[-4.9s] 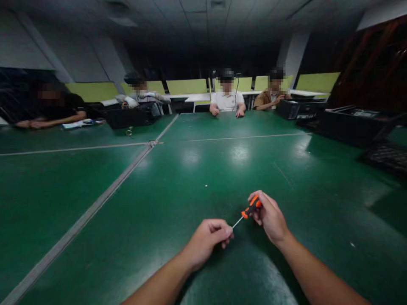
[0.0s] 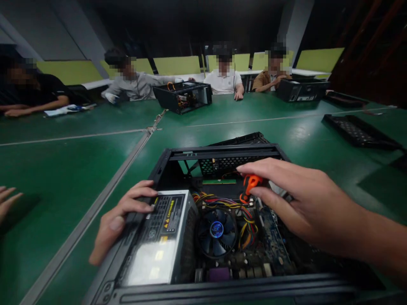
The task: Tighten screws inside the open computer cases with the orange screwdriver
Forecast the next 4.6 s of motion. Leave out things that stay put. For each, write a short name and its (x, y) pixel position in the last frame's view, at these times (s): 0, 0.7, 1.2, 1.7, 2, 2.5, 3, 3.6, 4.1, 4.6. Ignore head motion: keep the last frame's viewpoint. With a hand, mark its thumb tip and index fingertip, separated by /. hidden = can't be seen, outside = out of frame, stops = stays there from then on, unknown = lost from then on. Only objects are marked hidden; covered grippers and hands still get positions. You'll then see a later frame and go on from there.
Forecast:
orange and black screwdriver: (250, 187) (233, 192) (234, 193) (248, 225) (242, 230) (229, 241) (184, 248) (190, 240) (194, 199) (189, 201)
open black computer case: (219, 233) (212, 226) (214, 228) (212, 228) (211, 227) (209, 228) (201, 232) (199, 233) (192, 236) (190, 235)
left hand: (125, 217)/(152, 212) (125, 218)/(148, 215) (128, 222)/(149, 217) (127, 218)/(151, 215) (129, 218)/(152, 214) (129, 218)/(152, 215) (127, 223)/(152, 218) stops
right hand: (255, 191)/(235, 175) (242, 198)/(224, 186) (233, 202)/(221, 190) (272, 232)/(242, 208) (274, 268)/(246, 219) (254, 251)/(220, 236) (206, 249)/(171, 245) (189, 280)/(163, 268) (201, 201)/(182, 190) (194, 209)/(175, 194)

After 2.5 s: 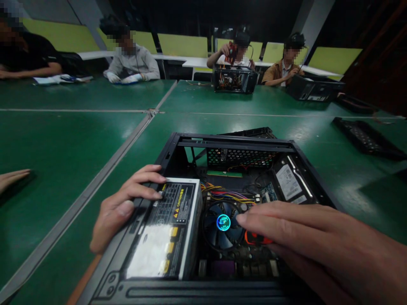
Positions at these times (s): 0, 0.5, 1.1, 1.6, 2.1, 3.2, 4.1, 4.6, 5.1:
orange and black screwdriver: (256, 238) (207, 242) (211, 233) (213, 187) (206, 190) (376, 268) (263, 230) (152, 214) (302, 204)
open black computer case: (223, 220) (219, 224) (218, 225) (212, 227) (211, 226) (261, 232) (143, 250) outside (1, 171)
left hand: (134, 201)/(159, 201) (133, 208)/(159, 204) (133, 207)/(159, 204) (132, 209)/(159, 207) (134, 209)/(159, 205) (258, 247)/(235, 232) (191, 248)/(176, 230) (89, 137)/(78, 155) (23, 118)/(12, 130)
right hand: (284, 252)/(247, 232) (233, 246)/(192, 238) (212, 280)/(179, 262) (221, 191)/(199, 176) (212, 198)/(190, 180) (358, 216)/(316, 197) (242, 233)/(242, 178) (89, 203)/(87, 179) (302, 186)/(287, 169)

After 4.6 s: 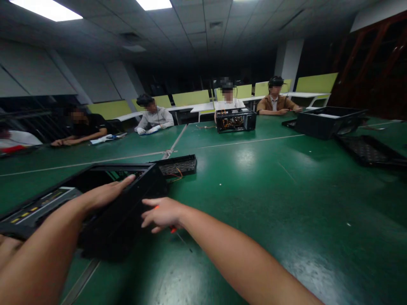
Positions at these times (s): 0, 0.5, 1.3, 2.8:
orange and black screwdriver: (172, 228) (283, 210) (269, 205) (260, 207)
open black computer case: (95, 210) (96, 201) (95, 206) (95, 206)
left hand: (137, 176)/(128, 189) (110, 170)/(98, 177) (239, 219)/(240, 219) (245, 232)/(246, 236)
right hand: (136, 217)/(134, 202) (281, 195)/(267, 182) (272, 193)/(264, 192) (264, 201)/(258, 196)

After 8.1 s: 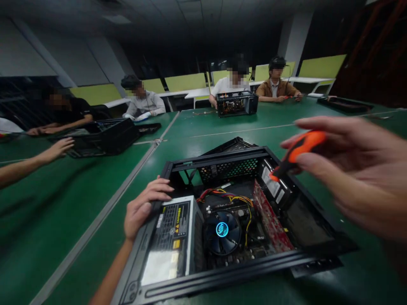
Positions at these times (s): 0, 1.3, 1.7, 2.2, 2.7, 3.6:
orange and black screwdriver: hidden (227, 188) (238, 202) (235, 217) (234, 220) (190, 238)
open black computer case with red card: (232, 225) (215, 220) (214, 224) (212, 224) (211, 224) (199, 228)

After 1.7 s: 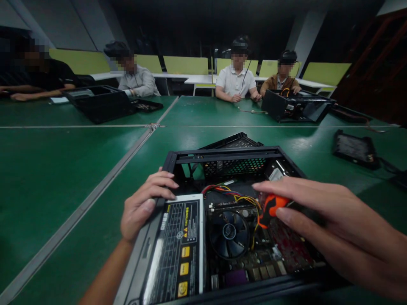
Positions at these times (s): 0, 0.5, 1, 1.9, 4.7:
orange and black screwdriver: (270, 209) (267, 226) (261, 229) (213, 249) hidden
open black computer case with red card: (232, 229) (231, 230) (229, 229) (218, 236) (25, 203)
left hand: (155, 202)/(172, 202) (156, 203)/(174, 203) (156, 202)/(173, 203) (157, 204)/(174, 205) (147, 152)/(131, 157)
right hand: (282, 214)/(253, 189) (289, 236)/(258, 207) (275, 236)/(247, 216) (230, 252)/(202, 241) unknown

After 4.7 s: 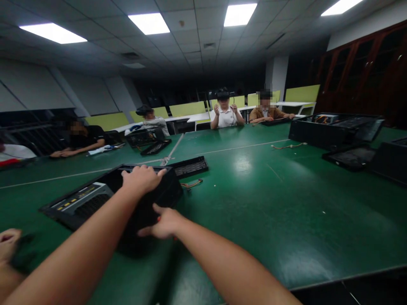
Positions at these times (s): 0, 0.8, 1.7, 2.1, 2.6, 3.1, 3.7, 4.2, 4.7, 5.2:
orange and black screwdriver: hidden (251, 198) (236, 210) (242, 196) (237, 201) (240, 203) stops
open black computer case with red card: (118, 203) (125, 193) stops
left hand: (171, 173)/(161, 178) (240, 219)/(236, 206) (220, 199)/(222, 212) (225, 205)/(227, 212) (230, 207)/(232, 210) (229, 210)/(230, 208) stops

